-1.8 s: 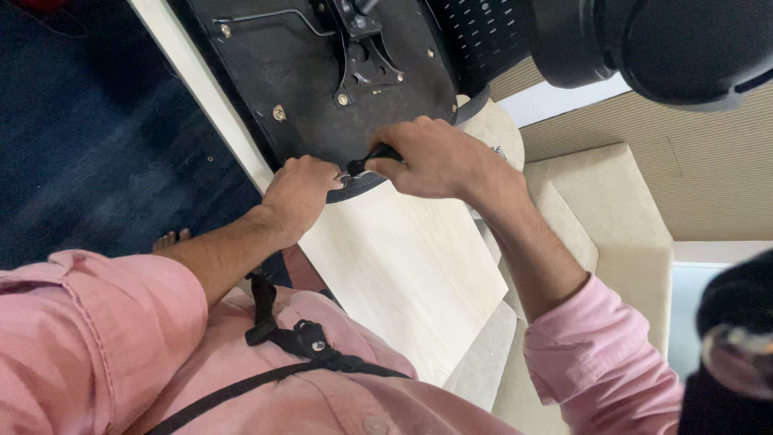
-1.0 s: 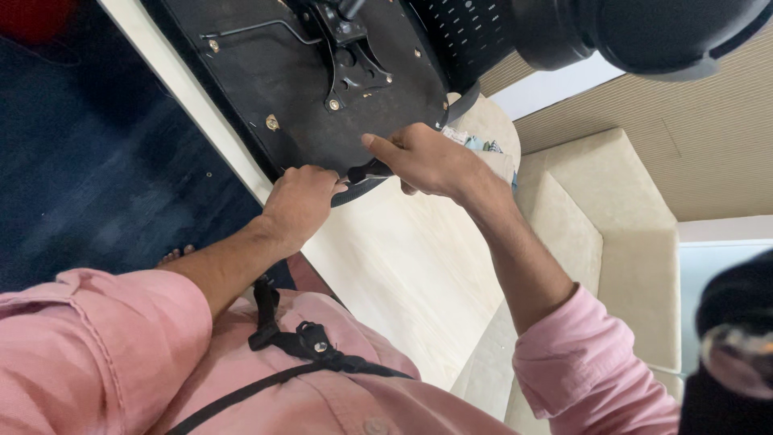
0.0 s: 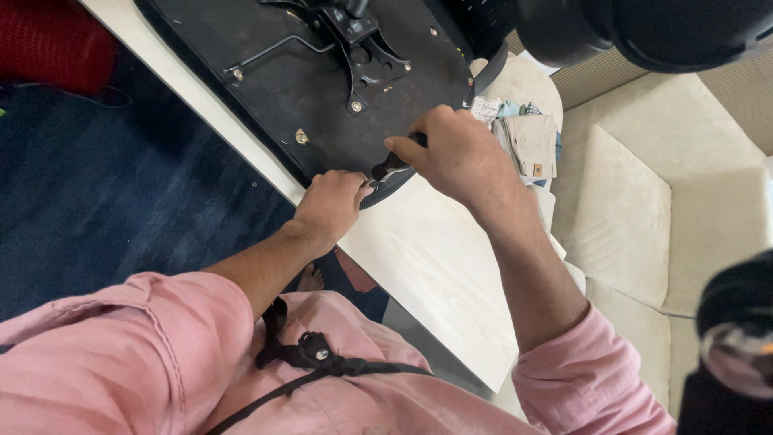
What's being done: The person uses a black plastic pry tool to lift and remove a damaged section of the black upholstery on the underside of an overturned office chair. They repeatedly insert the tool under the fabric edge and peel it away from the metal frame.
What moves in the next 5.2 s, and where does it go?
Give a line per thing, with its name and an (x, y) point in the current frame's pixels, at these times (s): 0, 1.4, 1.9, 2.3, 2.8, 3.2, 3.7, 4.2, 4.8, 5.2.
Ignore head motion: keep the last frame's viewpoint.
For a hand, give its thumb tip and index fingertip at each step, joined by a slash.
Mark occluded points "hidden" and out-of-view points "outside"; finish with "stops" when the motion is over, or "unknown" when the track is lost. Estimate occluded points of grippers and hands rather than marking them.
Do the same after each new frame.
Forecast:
left hand: (369, 187)/(360, 192) (398, 179)/(388, 164) (383, 171)/(376, 164) (380, 177)/(381, 157) (394, 179)/(387, 161) (403, 183)/(394, 168) (399, 177)/(395, 153) (402, 186)/(390, 164) (404, 189)/(384, 159) (402, 185)/(386, 150)
right hand: (391, 145)/(418, 153) (381, 142)/(413, 167) (384, 171)/(387, 160) (373, 191)/(370, 155) (392, 172)/(372, 157) (391, 175)/(376, 152) (419, 159)/(386, 146) (389, 171)/(388, 128) (400, 160)/(403, 147) (408, 158)/(400, 143)

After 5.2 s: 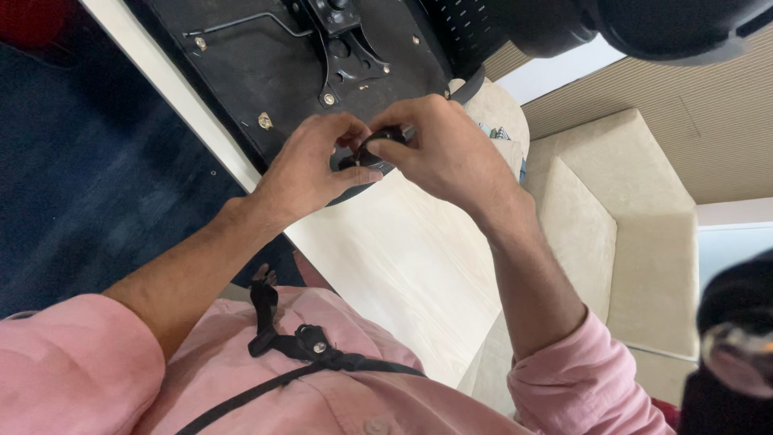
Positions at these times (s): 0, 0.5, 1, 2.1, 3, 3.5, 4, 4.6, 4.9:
left hand: (377, 178)/(364, 142) (382, 179)/(366, 157) (377, 175)/(364, 151) (380, 178)/(360, 144) (368, 164)/(349, 130) (382, 165)/(367, 130) (382, 171)/(375, 128) (382, 178)/(368, 149) (386, 182)/(365, 140)
right hand: (386, 150)/(379, 136) (385, 154)/(359, 133) (373, 157)/(376, 128) (380, 162)/(353, 139) (367, 136)/(374, 112) (365, 159)/(360, 120) (381, 148)/(384, 123) (379, 145)/(397, 135) (385, 136)/(396, 145)

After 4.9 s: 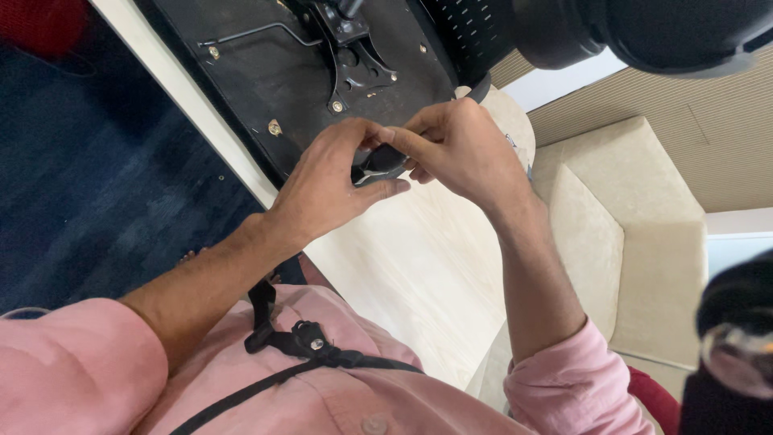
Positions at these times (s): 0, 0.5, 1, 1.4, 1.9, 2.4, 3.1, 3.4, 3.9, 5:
black-handled screwdriver: (379, 161) (378, 159) (379, 161) (377, 161) (380, 155) (372, 157) (376, 165) (375, 174) (365, 173) (366, 180)
left hand: (396, 187)/(376, 146) (393, 181)/(378, 149) (397, 177)/(385, 138) (396, 177)/(386, 135) (389, 171)/(383, 133) (347, 180)/(340, 183) (326, 189)/(320, 192) (325, 191)/(321, 195) (328, 193)/(326, 194) (331, 192)/(321, 198)
right hand: (396, 142)/(407, 150) (398, 145)/(417, 145) (365, 156)/(370, 123) (378, 160)/(382, 129) (396, 163)/(392, 134) (383, 151)/(398, 124) (401, 154)/(405, 151) (386, 142)/(414, 169) (360, 189)/(361, 165) (371, 194)/(379, 169)

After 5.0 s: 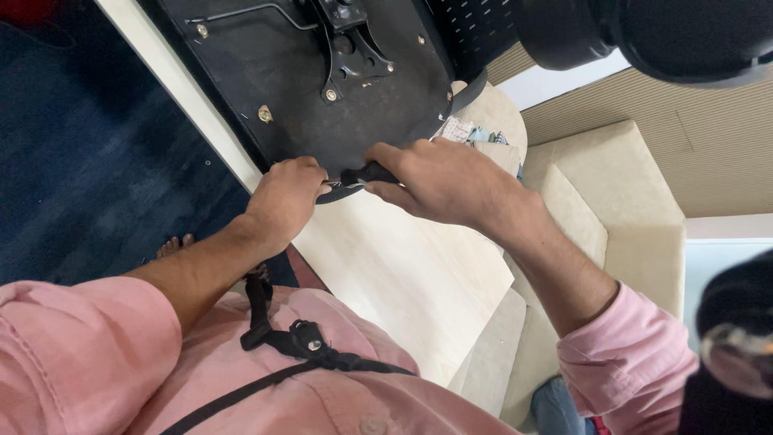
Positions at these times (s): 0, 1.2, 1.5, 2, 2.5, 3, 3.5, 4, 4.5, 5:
black-handled screwdriver: (366, 174) (357, 163) (358, 161) (364, 170) (362, 166) (357, 155) (363, 154) (364, 149) (363, 135) (359, 146)
left hand: (330, 185)/(318, 191) (328, 184)/(317, 185) (329, 180)/(320, 187) (326, 184)/(320, 190) (329, 185)/(326, 187) (326, 185)/(322, 183) (326, 197)/(326, 183) (327, 207)/(327, 179) (330, 218)/(323, 159) (339, 211)/(320, 156)
right hand: (372, 189)/(381, 164) (355, 146)/(389, 177) (347, 151)/(367, 146) (368, 190)/(364, 156) (363, 183)/(368, 165) (352, 146)/(386, 158) (358, 116)/(383, 129) (366, 118)/(384, 131) (369, 104)/(385, 116) (362, 108)/(381, 117)

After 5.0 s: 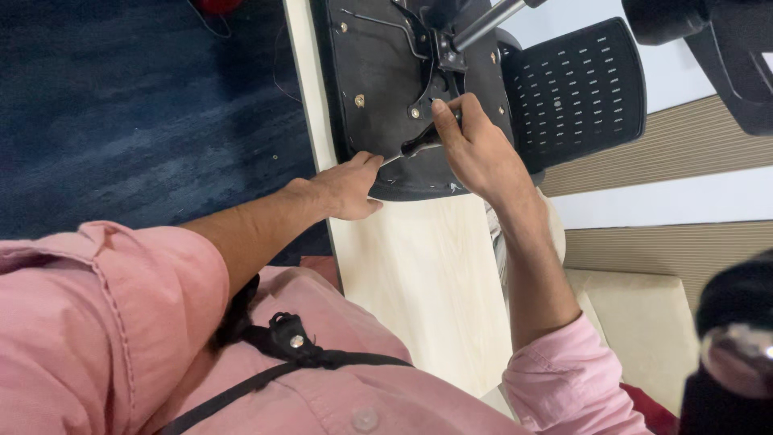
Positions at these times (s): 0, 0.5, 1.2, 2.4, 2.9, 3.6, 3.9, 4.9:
left hand: (379, 205)/(379, 154) (416, 172)/(412, 137) (373, 186)/(382, 161) (380, 189)/(384, 165) (419, 156)/(412, 138) (425, 159)/(419, 143) (425, 161)/(417, 142) (426, 174)/(413, 149)
right hand: (438, 104)/(449, 124) (425, 108)/(438, 123) (416, 100)/(420, 105) (419, 105)/(430, 96) (423, 118)/(432, 89) (440, 115)/(457, 105) (441, 123)/(452, 105) (448, 131)/(453, 116)

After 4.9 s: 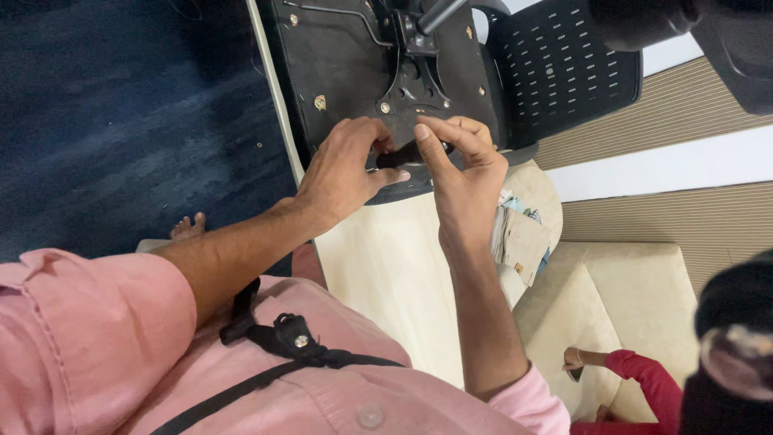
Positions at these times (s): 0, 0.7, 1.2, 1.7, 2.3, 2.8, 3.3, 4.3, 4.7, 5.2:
black-handled screwdriver: (403, 153) (403, 137) (402, 140) (398, 139) (406, 137) (401, 150) (406, 150) (404, 156) stops
left hand: (398, 180)/(383, 153) (399, 159)/(398, 134) (406, 163)/(391, 139) (407, 161)/(400, 133) (412, 154)/(408, 130) (401, 167)/(393, 154) (401, 169)/(404, 159) (407, 173)/(404, 154) (409, 178)/(409, 162) (406, 176)/(403, 161)
right hand: (416, 134)/(421, 117) (425, 135)/(423, 101) (418, 128)/(440, 131) (413, 125)/(431, 125) (415, 131)/(426, 94) (416, 132)/(437, 140) (411, 160)/(409, 123) (413, 135)/(439, 184) (410, 137)/(431, 164) (417, 148)/(429, 149)

